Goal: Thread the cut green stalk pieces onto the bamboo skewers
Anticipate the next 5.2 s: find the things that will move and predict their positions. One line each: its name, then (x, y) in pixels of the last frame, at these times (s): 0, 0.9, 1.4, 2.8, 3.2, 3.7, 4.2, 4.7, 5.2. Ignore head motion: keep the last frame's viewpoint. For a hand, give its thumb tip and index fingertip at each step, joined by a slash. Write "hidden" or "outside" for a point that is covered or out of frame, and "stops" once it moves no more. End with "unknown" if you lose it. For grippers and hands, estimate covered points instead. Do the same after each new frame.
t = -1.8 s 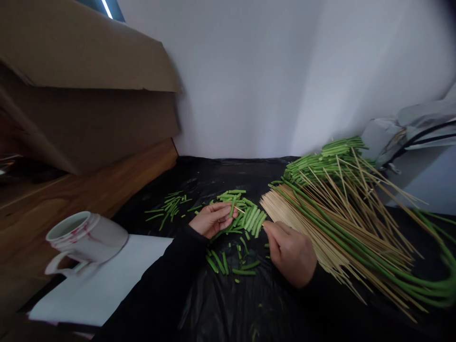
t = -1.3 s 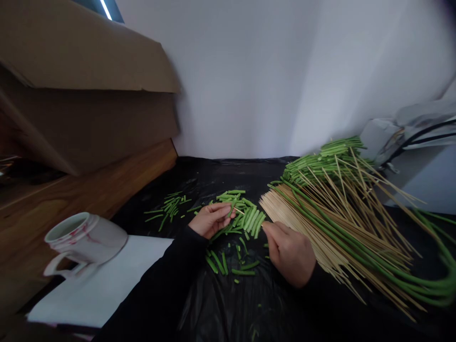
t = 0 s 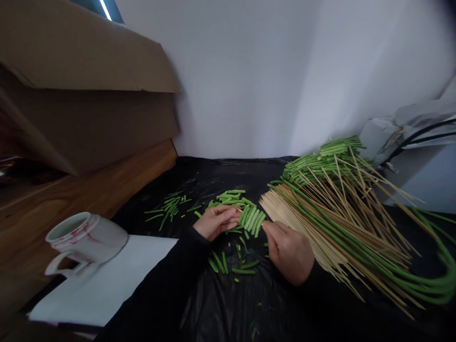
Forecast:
cut green stalk piece: hidden hidden (224, 213) (231, 208) (231, 209) (231, 209) (232, 213) (237, 219) (246, 211)
left hand: (238, 210)/(239, 210) (227, 261)/(231, 259) (230, 215)/(232, 213) (232, 208)/(233, 206) (232, 209)/(232, 207) (232, 209)/(233, 207) (233, 211)/(233, 210) (237, 215)/(236, 215) (239, 214)/(238, 212)

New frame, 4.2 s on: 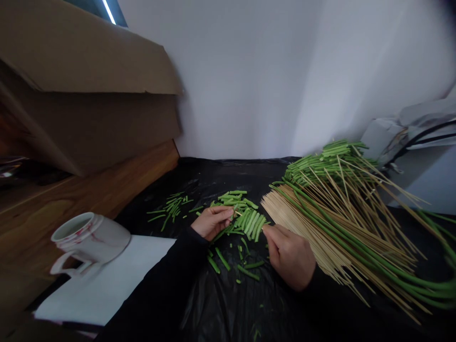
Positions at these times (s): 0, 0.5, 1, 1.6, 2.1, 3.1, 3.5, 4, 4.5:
bamboo skewer with green stalk pieces: (259, 226) (258, 227) (262, 219) (268, 215) (269, 213) (260, 223) stops
cut green stalk piece: (234, 214) (239, 220) (247, 212) hidden hidden hidden hidden hidden hidden
cut green stalk piece: hidden hidden (253, 265) (259, 261) (255, 231) (233, 209) (234, 210) (235, 212) (236, 215)
left hand: (235, 212)/(235, 211) (239, 216)/(238, 215) (241, 215)/(239, 213) (259, 263)/(253, 262) (258, 236)/(255, 233) (233, 206)/(234, 205) (234, 209)/(234, 206) stops
right hand: (270, 234)/(261, 231) (270, 236)/(261, 234) (275, 228)/(267, 227) (278, 223)/(274, 226) (279, 221)/(275, 223) (270, 230)/(262, 231) stops

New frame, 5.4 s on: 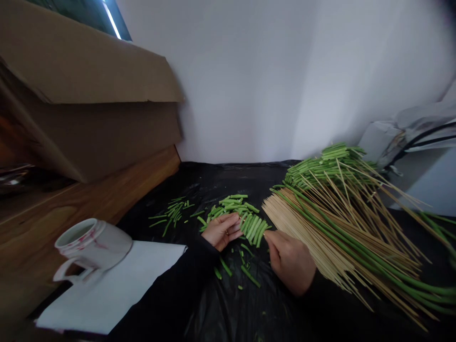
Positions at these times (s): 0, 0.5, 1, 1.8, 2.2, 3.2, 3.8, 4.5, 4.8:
bamboo skewer with green stalk pieces: (261, 232) (260, 232) (260, 231) (270, 218) (270, 218) (261, 227) stops
cut green stalk piece: (243, 223) (243, 223) (242, 222) (252, 204) (252, 204) hidden hidden hidden hidden
cut green stalk piece: (250, 276) (250, 276) (250, 276) (251, 278) (238, 229) (234, 213) stops
left hand: (238, 217)/(238, 215) (241, 218)/(238, 217) (242, 217)/(239, 216) (252, 282)/(254, 277) (243, 231)/(244, 226) (236, 213)/(234, 210) stops
right hand: (271, 239)/(263, 240) (270, 240)/(263, 241) (270, 239)/(262, 240) (281, 225)/(273, 223) (280, 226)/(273, 222) (272, 235)/(264, 235) stops

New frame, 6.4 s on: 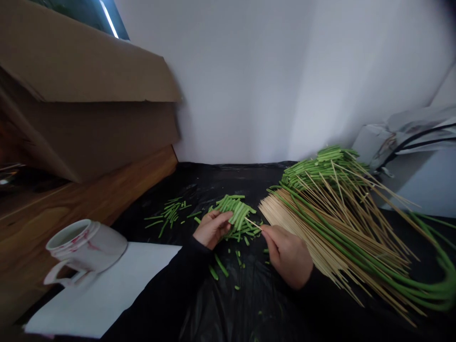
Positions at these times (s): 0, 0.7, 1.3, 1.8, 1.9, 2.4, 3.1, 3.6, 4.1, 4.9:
bamboo skewer with green stalk pieces: (252, 222) (255, 213) (242, 222) (268, 186) (287, 180) (369, 143) (358, 175) (351, 174) stops
cut green stalk piece: (222, 203) (222, 184) (207, 191) (247, 141) (273, 128) (353, 89) hidden hidden hidden hidden
left hand: (234, 213)/(224, 218) (232, 212)/(232, 208) (236, 214)/(237, 213) (235, 213)/(237, 208) (235, 212)/(237, 208) (236, 215)/(238, 210) (238, 216)/(240, 212) (237, 216)/(239, 212) (238, 214)/(239, 217) (230, 208)/(231, 212)
right hand: (267, 234)/(258, 231) (269, 227)/(266, 233) (260, 239)/(256, 243) (277, 220)/(274, 224) (287, 211)/(286, 215) (365, 164)/(363, 168) (364, 195)/(365, 201) (335, 197)/(334, 198) (285, 228)/(290, 231) (289, 228)/(294, 236)

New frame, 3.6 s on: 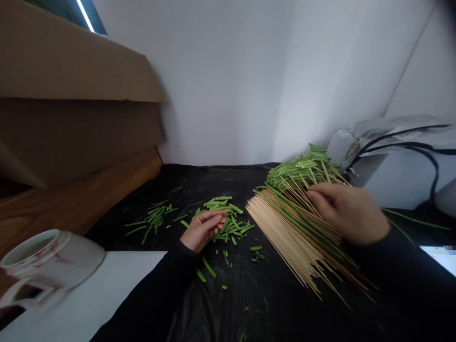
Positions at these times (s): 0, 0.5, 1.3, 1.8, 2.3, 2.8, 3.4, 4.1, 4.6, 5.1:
bamboo skewer: hidden hidden (276, 231) (274, 212) (255, 222) (251, 226) (250, 224) (249, 228) (255, 223) (254, 225)
left hand: (224, 218)/(226, 214) (224, 215)/(226, 218) (217, 210)/(218, 214) (224, 228)/(223, 229) (226, 225)/(223, 226) (224, 229)/(223, 229) (224, 221)/(223, 218) (222, 218)/(223, 215) (226, 228)/(226, 227) (226, 237)/(229, 237)
right hand: (310, 195)/(310, 196) (269, 226)/(274, 229) (273, 227)/(277, 233) (273, 213)/(273, 214) (261, 225)/(257, 226) (257, 231)/(251, 228) (261, 232)/(251, 222) (260, 236)/(250, 227) (263, 231)/(255, 222) (262, 232)/(254, 225)

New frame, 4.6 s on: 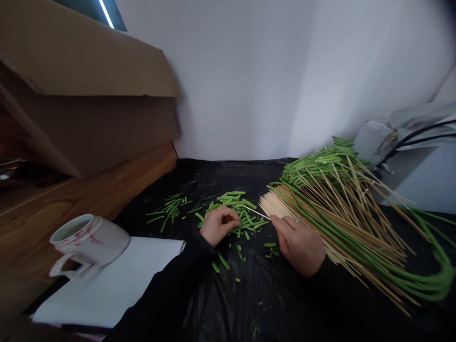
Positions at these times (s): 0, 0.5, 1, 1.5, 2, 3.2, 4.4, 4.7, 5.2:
bamboo skewer: (270, 219) (270, 220) (271, 219) (265, 220) (262, 224) (262, 223) (262, 228) stops
cut green stalk piece: hidden hidden (235, 231) (235, 214) (237, 217) (226, 211) (235, 220) stops
left hand: (240, 222)/(240, 220) (240, 230)/(243, 230) (239, 237)/(236, 233) (238, 214)/(237, 209) (239, 216)/(237, 211) (234, 217)/(230, 214) (238, 218)/(239, 214) (240, 219)/(242, 217) (242, 215)/(241, 213)
right hand: (278, 226)/(270, 218) (278, 228)/(269, 220) (278, 226)/(270, 218) (277, 231)/(266, 220) (274, 233)/(263, 222) (275, 233)/(263, 222) (273, 236)/(261, 227) stops

